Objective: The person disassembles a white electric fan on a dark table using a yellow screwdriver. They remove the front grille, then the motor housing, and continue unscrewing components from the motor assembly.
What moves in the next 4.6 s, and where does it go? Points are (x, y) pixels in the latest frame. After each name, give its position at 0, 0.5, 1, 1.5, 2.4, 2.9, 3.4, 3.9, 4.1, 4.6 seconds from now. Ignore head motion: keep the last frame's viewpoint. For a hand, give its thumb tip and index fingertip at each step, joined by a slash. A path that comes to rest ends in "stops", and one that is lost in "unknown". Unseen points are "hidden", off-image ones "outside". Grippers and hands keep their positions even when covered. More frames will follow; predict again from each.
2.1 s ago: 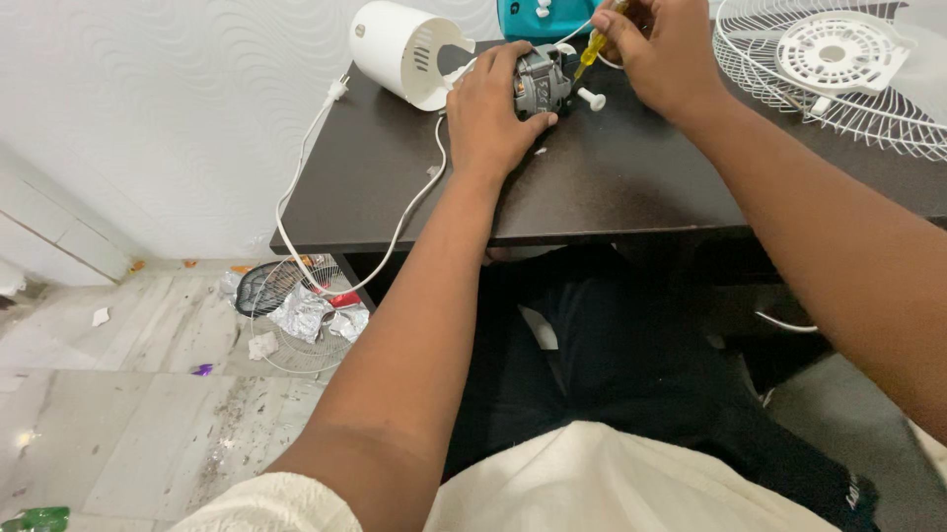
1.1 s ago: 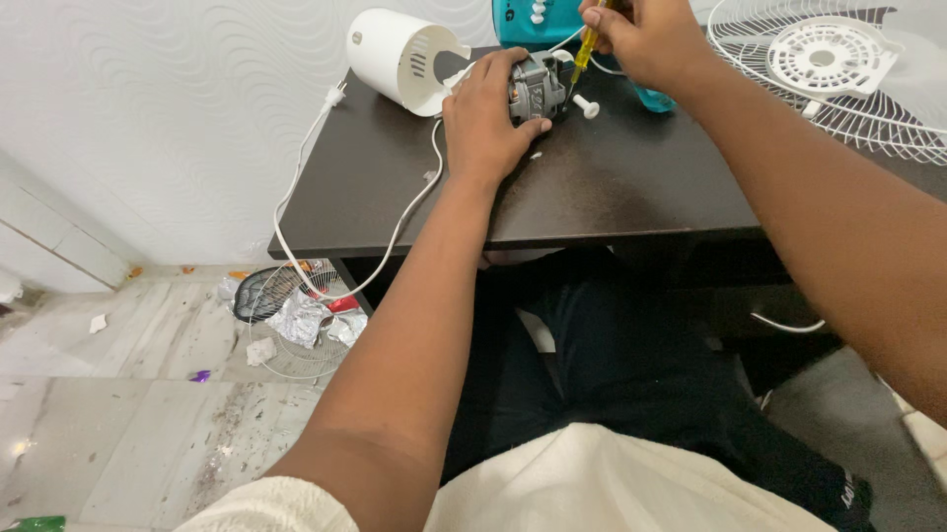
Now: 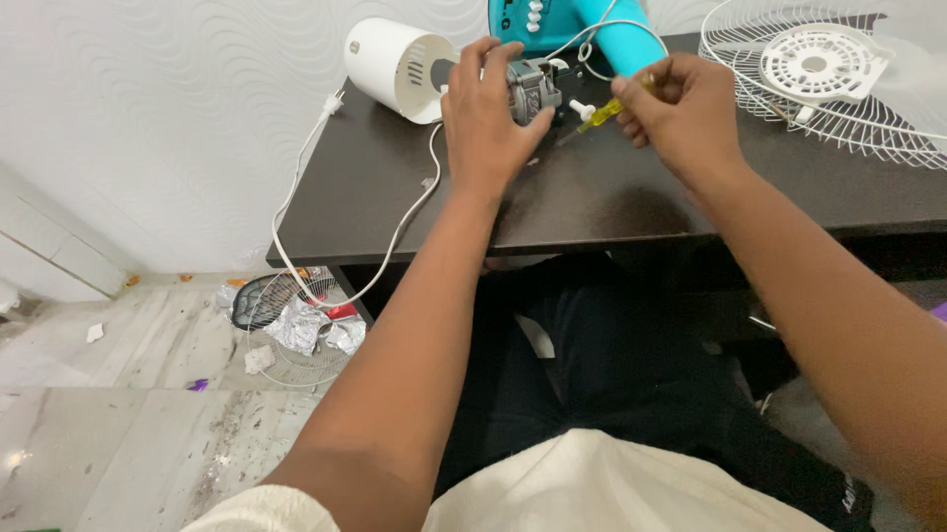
yellow screwdriver: (601, 114) (596, 144) (588, 151) (611, 139) (647, 123) (651, 124) (647, 122) (639, 98) (630, 106) (642, 126)
gray metal fan motor: (530, 92) (525, 88) (519, 93) (541, 84) (528, 106) (530, 104) (532, 106) (532, 106) (532, 109) (543, 109)
left hand: (549, 116)/(515, 49) (595, 119)/(576, 145) (583, 131)/(564, 150) (575, 76)/(521, 41) (516, 88)/(522, 51) (521, 106)/(493, 64) (550, 118)/(531, 65) (560, 79)/(523, 70) (561, 83)/(527, 72) (581, 67)/(532, 84)
right hand: (621, 88)/(630, 97) (611, 151)/(614, 143) (597, 167)/(601, 150) (646, 129)/(647, 131) (701, 99)/(703, 114) (704, 99)/(705, 114) (704, 98)/(700, 119) (691, 100)/(674, 93) (662, 110)/(664, 103) (652, 131)/(649, 125)

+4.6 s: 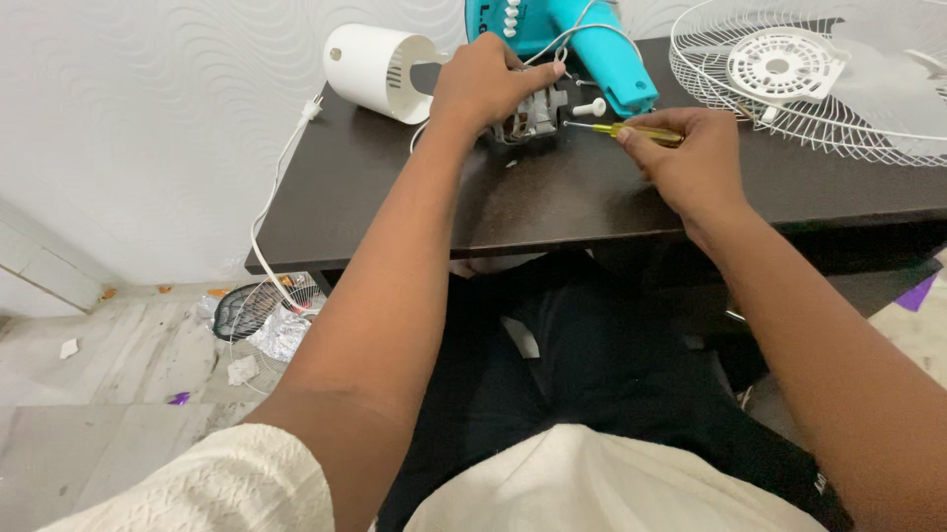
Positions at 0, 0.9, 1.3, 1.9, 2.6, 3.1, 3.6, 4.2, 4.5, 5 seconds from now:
yellow screwdriver: (620, 130) (617, 134) (609, 132) (616, 129) (616, 142) (593, 143) (609, 139) stops
gray metal fan motor: (527, 115) (535, 116) (534, 115) (533, 113) (532, 112) (537, 100) (530, 98) stops
left hand: (562, 75)/(516, 91) (567, 82)/(518, 81) (565, 83)/(513, 74) (559, 81)/(517, 85) (562, 84)/(521, 79) (563, 85)/(522, 48) (600, 120)/(588, 153) (610, 122)/(596, 145) (615, 120)/(599, 144) (612, 127)/(602, 143)
right hand: (629, 134)/(627, 129) (616, 139)/(619, 121) (622, 115)/(630, 126) (612, 132)/(620, 122) (599, 137)/(610, 131) (619, 154)/(623, 139) (629, 140)/(633, 139) (626, 138)/(631, 137) (625, 137)/(629, 139) (613, 152)/(621, 143)

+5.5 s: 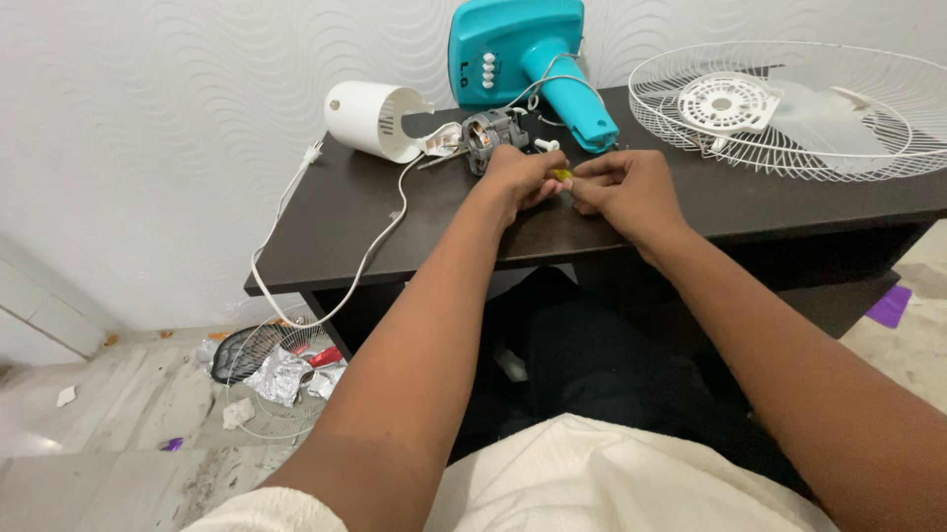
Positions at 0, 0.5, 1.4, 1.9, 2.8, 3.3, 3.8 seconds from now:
yellow screwdriver: (561, 174) (561, 176) (559, 175) (563, 175) (563, 173) (565, 169) (559, 147)
left hand: (566, 162)/(563, 177) (564, 163)/(556, 177) (562, 160)/(555, 172) (563, 160)/(560, 176) (563, 157)/(558, 174) (558, 145)/(537, 160) (523, 143)/(478, 114)
right hand: (571, 184)/(574, 177) (573, 183)/(576, 178) (570, 173)/(567, 179) (572, 187)/(579, 170) (571, 186)/(569, 170) (572, 179)/(568, 163) (572, 143)/(576, 131)

